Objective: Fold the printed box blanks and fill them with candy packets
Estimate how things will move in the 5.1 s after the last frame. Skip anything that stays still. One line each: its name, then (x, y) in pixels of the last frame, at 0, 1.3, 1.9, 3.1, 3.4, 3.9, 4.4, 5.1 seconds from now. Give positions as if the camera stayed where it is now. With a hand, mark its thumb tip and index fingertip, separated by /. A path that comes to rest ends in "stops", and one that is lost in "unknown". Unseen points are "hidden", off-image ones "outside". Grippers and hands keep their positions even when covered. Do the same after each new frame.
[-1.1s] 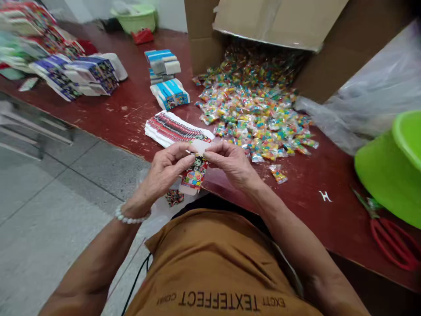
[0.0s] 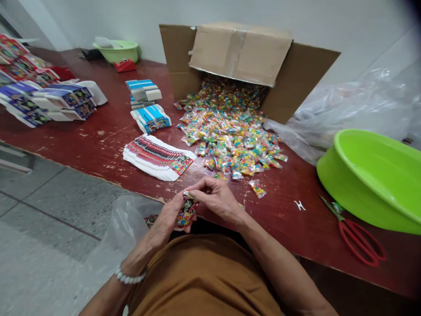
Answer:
red printed candy box: (187, 211) (180, 218) (186, 218) (175, 226) (173, 226) (167, 226) (152, 223) hidden
red printed candy box: (182, 164) (182, 164) (182, 164) (182, 164) (182, 164) (182, 164) (183, 164) (172, 204)
left hand: (185, 194)/(197, 199) (187, 224)/(187, 215) (185, 196)/(196, 203) (167, 192)/(189, 193) (164, 194)/(188, 194) (166, 194)/(184, 193) (149, 205)/(148, 196) (176, 207)/(193, 210)
right hand: (189, 193)/(189, 196) (222, 206)/(222, 203) (207, 194)/(207, 180) (186, 210)/(185, 215) (183, 208)/(183, 213) (171, 211)/(174, 220) (183, 166)/(187, 151) (177, 179)/(181, 178)

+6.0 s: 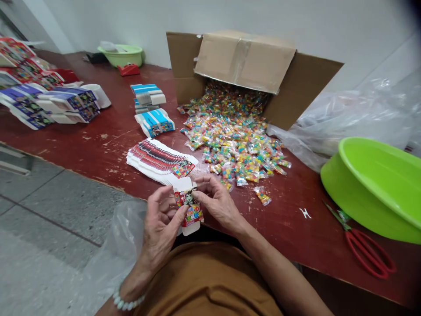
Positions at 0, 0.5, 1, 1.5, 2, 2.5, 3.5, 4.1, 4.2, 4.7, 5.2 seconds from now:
red printed candy box: (189, 207) (188, 220) (179, 223) (182, 221) (179, 245) (174, 230) (192, 224) (191, 220) (190, 219) (188, 226) (185, 223)
clear candy packet: (227, 184) (227, 184) (227, 184) (227, 184) (224, 183) (220, 182) (199, 210) (193, 213) (196, 209) hidden hidden
left hand: (192, 205)/(171, 188) (188, 205)/(180, 200) (177, 191)/(192, 190) (180, 191)/(189, 187) (175, 231)/(172, 230) (181, 229)/(182, 220) (200, 228)/(202, 210) (195, 227)/(197, 206) (196, 227)/(197, 203) (191, 204)/(196, 203) (178, 191)/(198, 192)
right hand: (191, 195)/(194, 183) (188, 198)/(191, 196) (182, 203)/(181, 202) (183, 207)/(186, 213) (222, 195)/(222, 186) (226, 177)/(219, 175) (199, 203)/(198, 184) (201, 210)/(191, 204) (200, 202)/(193, 190) (187, 212)/(188, 197) (183, 207)/(187, 210)

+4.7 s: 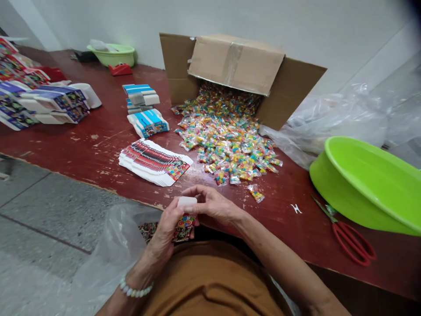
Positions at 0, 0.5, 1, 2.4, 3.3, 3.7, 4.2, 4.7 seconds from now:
red printed candy box: (184, 225) (181, 222) (171, 226) hidden hidden hidden hidden hidden
red printed candy box: (178, 169) (178, 169) (178, 169) (179, 209) (185, 214) (183, 218) (183, 214) (189, 221)
left hand: (187, 203)/(192, 202) (174, 190)/(194, 192) (178, 200)/(186, 192) (193, 210)/(194, 213) (187, 200)/(180, 195) (184, 196)/(191, 199) (177, 192)/(194, 209) (194, 200)/(197, 194)
right hand: (182, 211)/(183, 197) (179, 206)/(183, 209) (178, 213)/(179, 216) (190, 195)/(185, 178) (186, 192)/(189, 190) (183, 192)/(183, 194) (183, 193)/(185, 196) (194, 201)/(189, 198)

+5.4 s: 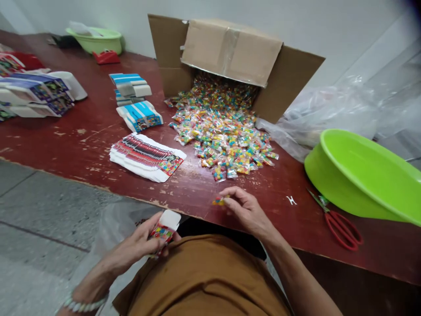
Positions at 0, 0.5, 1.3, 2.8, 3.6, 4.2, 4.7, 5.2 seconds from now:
red printed candy box: (164, 232) (181, 221) (181, 225) hidden hidden hidden hidden hidden
red printed candy box: (170, 163) (170, 163) (170, 163) (172, 206) (188, 198) (186, 213) stops
clear candy packet: (219, 202) (182, 217) hidden hidden hidden hidden hidden hidden
left hand: (171, 242)/(175, 230) (190, 224)/(190, 208) (173, 192)/(190, 194) (175, 208)/(191, 209) (189, 198)/(172, 184) (187, 201)/(180, 194) (177, 191)/(192, 204) (184, 191)/(192, 186)
right hand: (225, 198)/(219, 198) (187, 208)/(185, 213) (183, 210)/(182, 212) (179, 176)/(183, 175) (191, 188)/(192, 178) (187, 195)/(190, 187) (183, 193)/(186, 195) (189, 196)/(192, 201)

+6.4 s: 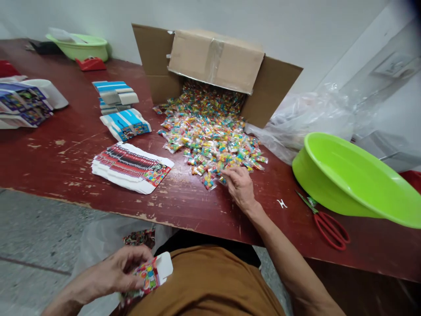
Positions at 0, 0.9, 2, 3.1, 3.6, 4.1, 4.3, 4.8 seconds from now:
red printed candy box: (147, 276) (168, 241) (152, 244) hidden hidden hidden hidden hidden
red printed candy box: (157, 173) (157, 173) (157, 173) (165, 228) (168, 214) (178, 220) (176, 227) (170, 226)
left hand: (150, 279)/(149, 271) (172, 217)/(180, 216) (153, 219)/(161, 209) (170, 233)/(188, 221) (184, 211)/(182, 211) (177, 210)/(170, 204) (175, 209)/(172, 208) (168, 202)/(181, 202)
right hand: (223, 174)/(218, 174) (172, 225)/(170, 208) (162, 214)/(161, 210) (169, 195)/(173, 192) (173, 200)/(174, 202) (177, 199)/(182, 201) (176, 205)/(180, 197) (173, 203)/(180, 207)

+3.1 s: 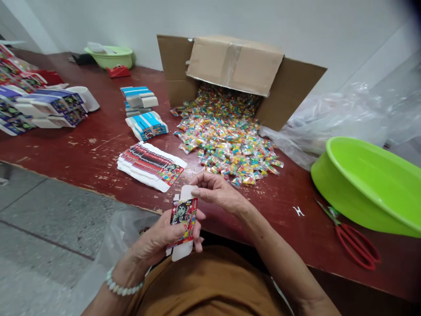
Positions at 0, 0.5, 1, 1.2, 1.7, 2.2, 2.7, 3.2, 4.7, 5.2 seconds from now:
red printed candy box: (183, 222) (185, 210) (193, 216) (192, 222) (186, 222) (186, 221) (188, 223) (189, 218) (182, 238) (186, 230)
clear candy packet: (223, 182) (223, 182) (223, 182) (223, 182) (223, 182) (223, 182) (223, 182) (223, 182) (208, 202) (190, 210)
left hand: (190, 227)/(204, 218) (200, 208)/(197, 209) (194, 206)/(186, 201) (192, 205)/(188, 204) (186, 198)/(196, 200) (186, 201)/(193, 191) (189, 205)/(192, 193) (187, 205)/(191, 196) (190, 239)/(192, 231) (196, 227)/(194, 213)
right hand: (189, 191)/(191, 189) (191, 196)/(191, 199) (194, 196)/(198, 198) (193, 202)/(196, 194) (191, 200)/(195, 204) (193, 206)/(194, 210) (192, 204)/(193, 208) (200, 204)/(194, 191) (205, 189)/(204, 190) (196, 202)/(195, 205)

